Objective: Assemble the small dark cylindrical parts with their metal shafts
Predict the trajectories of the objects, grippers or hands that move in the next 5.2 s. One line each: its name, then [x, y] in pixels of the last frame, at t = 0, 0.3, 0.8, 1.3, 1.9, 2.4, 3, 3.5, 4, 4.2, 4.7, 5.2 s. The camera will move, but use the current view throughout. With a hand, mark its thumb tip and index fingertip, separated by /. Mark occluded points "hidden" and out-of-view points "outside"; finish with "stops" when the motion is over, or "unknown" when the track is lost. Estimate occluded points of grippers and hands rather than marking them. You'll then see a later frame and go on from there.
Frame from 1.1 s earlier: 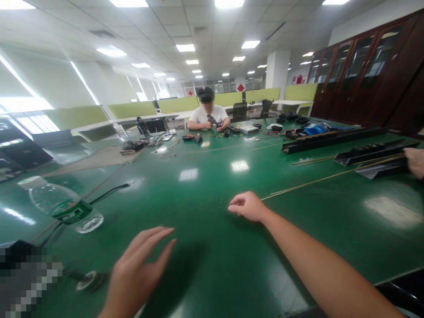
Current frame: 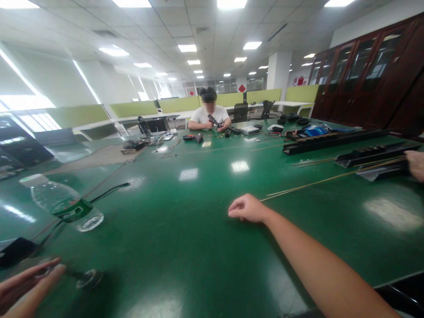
small dark cylindrical part with metal shaft: [85, 278] [85, 278] [85, 278] [130, 245] [209, 207] [208, 209] [212, 211] stops
right hand: [228, 216]/[229, 215] [229, 217]/[228, 215] [229, 217]/[228, 215] [229, 218]/[229, 215] [231, 216]/[227, 202] [227, 220]/[222, 210] [226, 218]/[223, 214] stops

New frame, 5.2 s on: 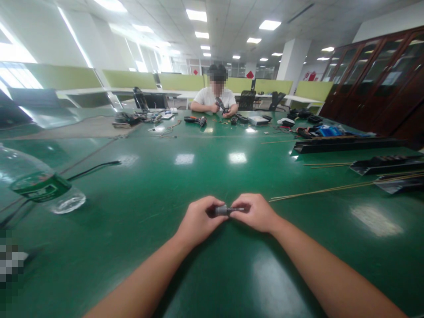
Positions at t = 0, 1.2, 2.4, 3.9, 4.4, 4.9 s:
small dark cylindrical part with metal shaft: [223, 210] [213, 201] hidden [49, 293] [49, 293] [162, 237]
left hand: [225, 216]/[224, 209] [221, 207]/[215, 197] unknown
right hand: [232, 215]/[231, 211] [242, 190]/[242, 202] [239, 195]/[242, 207] [230, 224]/[231, 219] stops

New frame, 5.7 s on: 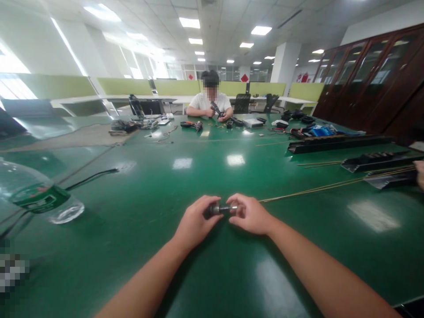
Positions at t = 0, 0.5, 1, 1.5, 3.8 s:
small dark cylindrical part with metal shaft: [219, 209] [217, 212] [216, 210] [211, 209] [82, 278]
left hand: [219, 215]/[221, 204] [220, 215]/[221, 210] [222, 217]/[221, 210] [220, 217]/[220, 210] [200, 234]/[207, 219]
right hand: [231, 222]/[227, 206] [228, 222]/[223, 210] [225, 216]/[222, 214] [228, 216]/[224, 214] [228, 209]/[228, 213]

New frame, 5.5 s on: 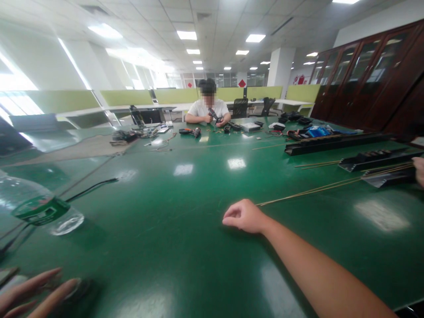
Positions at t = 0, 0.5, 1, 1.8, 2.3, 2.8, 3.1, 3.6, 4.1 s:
small dark cylindrical part with metal shaft: [81, 290] [134, 236] [202, 212] [204, 214] [206, 215] [207, 214] [207, 215] [207, 212] [203, 209]
right hand: [223, 223]/[224, 222] [223, 223]/[224, 222] [223, 218]/[228, 221] [223, 223]/[220, 213] [220, 218]/[218, 217] [222, 218]/[220, 216] [222, 217]/[221, 215] [223, 218]/[222, 214] [224, 212]/[225, 210]

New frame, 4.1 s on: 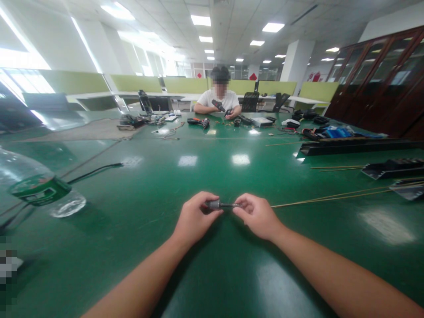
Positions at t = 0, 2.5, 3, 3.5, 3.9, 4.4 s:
small dark cylindrical part with metal shaft: [216, 205] [43, 303] [43, 303] [181, 228] [219, 208] [224, 213]
right hand: [235, 209]/[235, 207] [229, 221]/[233, 222] [229, 222]/[233, 223] [229, 223]/[233, 223] [233, 221]/[233, 213] [236, 222]/[232, 209]

